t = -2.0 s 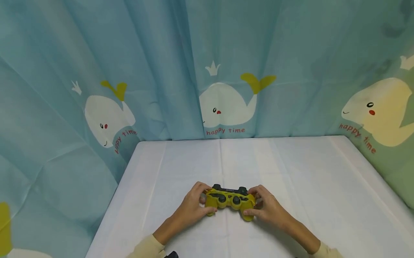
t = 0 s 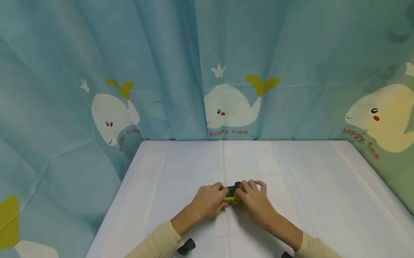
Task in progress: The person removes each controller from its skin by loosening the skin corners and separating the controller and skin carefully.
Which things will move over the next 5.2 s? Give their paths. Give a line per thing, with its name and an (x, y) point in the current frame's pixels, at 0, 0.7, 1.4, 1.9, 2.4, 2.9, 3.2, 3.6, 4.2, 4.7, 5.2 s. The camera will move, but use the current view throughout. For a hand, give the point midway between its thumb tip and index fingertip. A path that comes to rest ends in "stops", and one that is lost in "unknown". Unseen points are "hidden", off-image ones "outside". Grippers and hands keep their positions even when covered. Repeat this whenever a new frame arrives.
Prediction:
yellow silicone controller skin: (231, 199) (230, 198) (230, 199) (230, 200) (230, 200) (231, 202) (230, 205) (231, 202) (231, 193) (231, 191) (233, 197)
left hand: (226, 200) (221, 200) (216, 203) (214, 207) (213, 209) (218, 208) (219, 210) (215, 208) (212, 195) (213, 194) (214, 203)
right hand: (240, 201) (240, 204) (249, 198) (245, 202) (246, 202) (242, 205) (243, 208) (250, 208) (249, 199) (247, 191) (248, 199)

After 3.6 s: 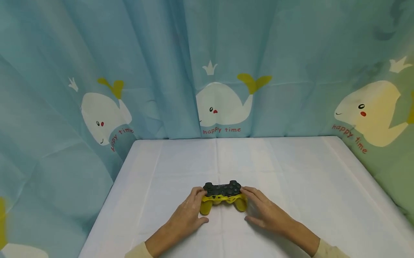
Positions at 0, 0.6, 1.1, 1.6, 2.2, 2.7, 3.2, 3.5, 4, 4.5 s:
yellow silicone controller skin: (224, 199) (224, 190) (224, 188) (226, 194) (227, 194) (228, 196) (228, 198) (229, 193) stops
left hand: (208, 205) (205, 192) (206, 191) (207, 200) (209, 199) (210, 202) (211, 203) (212, 193) (212, 194) (211, 198)
right hand: (243, 205) (242, 195) (240, 188) (240, 196) (240, 195) (243, 201) (245, 203) (244, 196) (244, 193) (244, 198)

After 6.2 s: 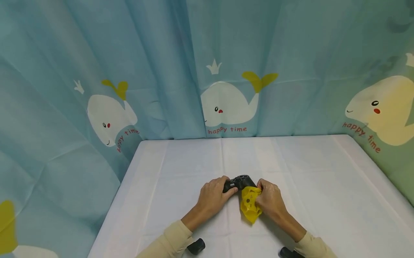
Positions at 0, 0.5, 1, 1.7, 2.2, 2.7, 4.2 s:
yellow silicone controller skin: (250, 204) (253, 200) (250, 202) (244, 206) (237, 198) (234, 201) (239, 198)
left hand: (233, 186) (233, 181) (232, 179) (243, 213) (231, 200) (228, 197) (222, 188)
right hand: (259, 196) (263, 193) (259, 196) (251, 202) (243, 202) (241, 201) (253, 196)

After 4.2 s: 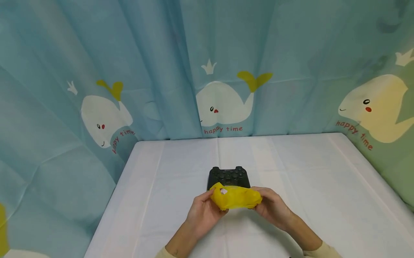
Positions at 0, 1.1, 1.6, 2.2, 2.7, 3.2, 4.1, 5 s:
yellow silicone controller skin: (235, 197) (235, 191) (233, 197) (237, 201) (239, 215) (232, 198) (231, 197) (227, 213)
left hand: (218, 188) (217, 191) (223, 188) (234, 195) (235, 206) (224, 187) (228, 194) (227, 203)
right hand: (248, 195) (246, 198) (244, 194) (239, 200) (238, 207) (237, 199) (237, 207) (239, 191)

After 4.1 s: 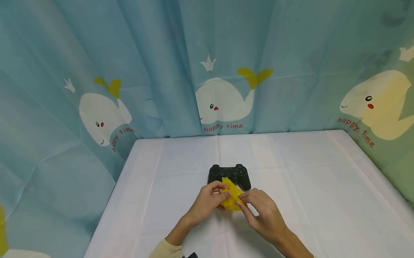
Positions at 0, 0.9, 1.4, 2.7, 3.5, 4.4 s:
yellow silicone controller skin: (232, 196) (227, 212) (227, 200) (226, 209) (232, 211) (232, 208)
left hand: (229, 193) (227, 201) (221, 195) (225, 191) (215, 207) (222, 201)
right hand: (237, 205) (240, 189) (241, 195) (243, 201) (248, 204) (244, 206)

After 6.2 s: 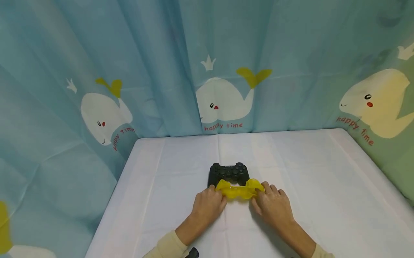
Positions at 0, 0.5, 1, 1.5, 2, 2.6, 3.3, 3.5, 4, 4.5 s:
yellow silicone controller skin: (239, 191) (235, 189) (235, 197) (235, 203) (233, 203) (234, 203) (234, 209) (233, 209) (231, 212) (231, 207)
left hand: (219, 200) (216, 204) (216, 202) (222, 203) (213, 201) (218, 209) (219, 206) (220, 206) (217, 208) (211, 209)
right hand: (257, 199) (255, 201) (250, 206) (247, 207) (253, 203) (250, 205) (250, 205) (249, 206) (248, 209) (252, 208)

